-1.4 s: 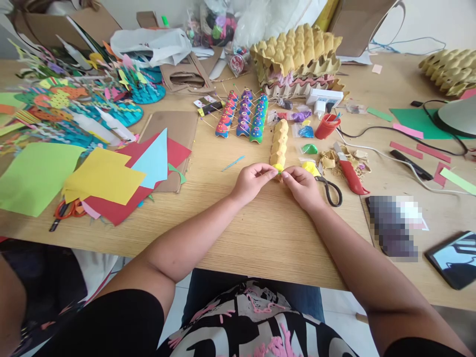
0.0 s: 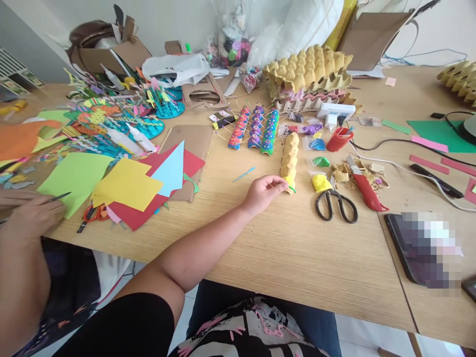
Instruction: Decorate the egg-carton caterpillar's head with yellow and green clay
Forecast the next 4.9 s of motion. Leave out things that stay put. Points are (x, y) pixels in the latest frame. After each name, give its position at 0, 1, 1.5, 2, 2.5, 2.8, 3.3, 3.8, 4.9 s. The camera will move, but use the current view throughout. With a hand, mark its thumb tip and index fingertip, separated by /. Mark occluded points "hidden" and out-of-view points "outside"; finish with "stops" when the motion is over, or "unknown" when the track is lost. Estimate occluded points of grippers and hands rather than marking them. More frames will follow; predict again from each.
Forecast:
left hand: (292, 184)/(286, 184) (291, 184)/(286, 185) (291, 185)/(286, 185) (291, 184)/(286, 185) (290, 184)/(286, 182) (292, 190)/(289, 184) (289, 184)/(286, 179) (286, 179)/(281, 190) (278, 186)/(281, 185)

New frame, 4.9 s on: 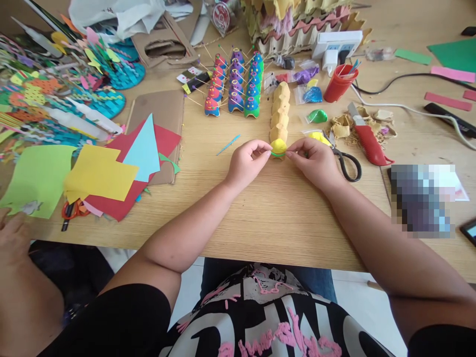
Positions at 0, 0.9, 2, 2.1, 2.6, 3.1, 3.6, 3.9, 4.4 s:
left hand: (268, 152)/(272, 151) (264, 154)/(268, 151) (264, 152)/(267, 147) (264, 152)/(266, 147) (262, 152)/(265, 146) stops

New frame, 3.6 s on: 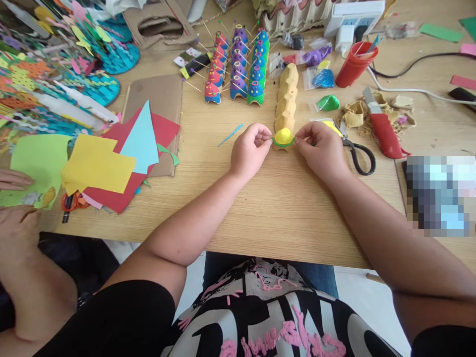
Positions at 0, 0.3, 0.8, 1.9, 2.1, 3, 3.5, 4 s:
left hand: (265, 142)/(269, 136) (266, 141)/(269, 136) (264, 140)/(268, 136) (263, 139)/(267, 135) (264, 140)/(267, 136) (266, 134)/(267, 131) (285, 145)/(283, 135) (290, 147)/(288, 144)
right hand: (291, 137)/(297, 140) (289, 135)/(296, 139) (289, 134)/(296, 138) (291, 134)/(297, 138) (291, 136)/(296, 138) (306, 128)/(305, 134) (299, 131)/(309, 129) (294, 141)/(291, 143)

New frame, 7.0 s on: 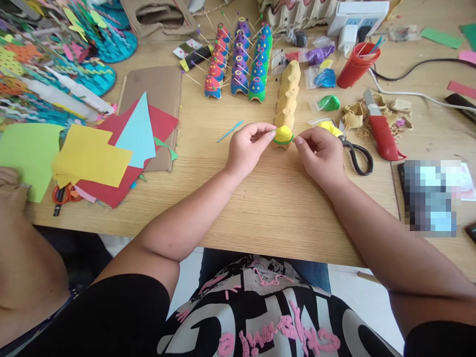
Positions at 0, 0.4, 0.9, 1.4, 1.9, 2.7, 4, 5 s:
left hand: (274, 132)/(274, 129) (272, 133)/(271, 132) (271, 136)/(271, 133) (269, 143)/(270, 141) stops
right hand: (286, 138)/(296, 146) (288, 140)/(297, 137) (290, 138)/(303, 137) (290, 141)/(299, 140) (286, 147)/(294, 145) stops

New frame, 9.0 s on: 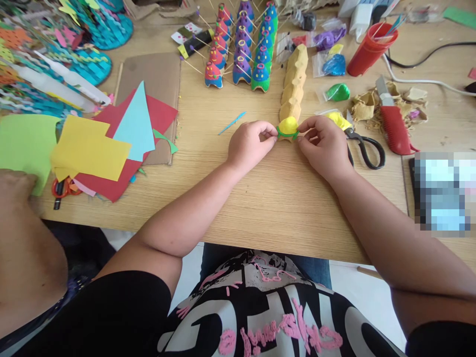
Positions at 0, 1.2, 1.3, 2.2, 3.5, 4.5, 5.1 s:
right hand: (292, 136)/(298, 132) (300, 136)/(302, 135) (300, 136)/(302, 135) (299, 137)/(300, 135) (295, 133)/(300, 133) (294, 140)/(287, 138) (292, 145)/(277, 135)

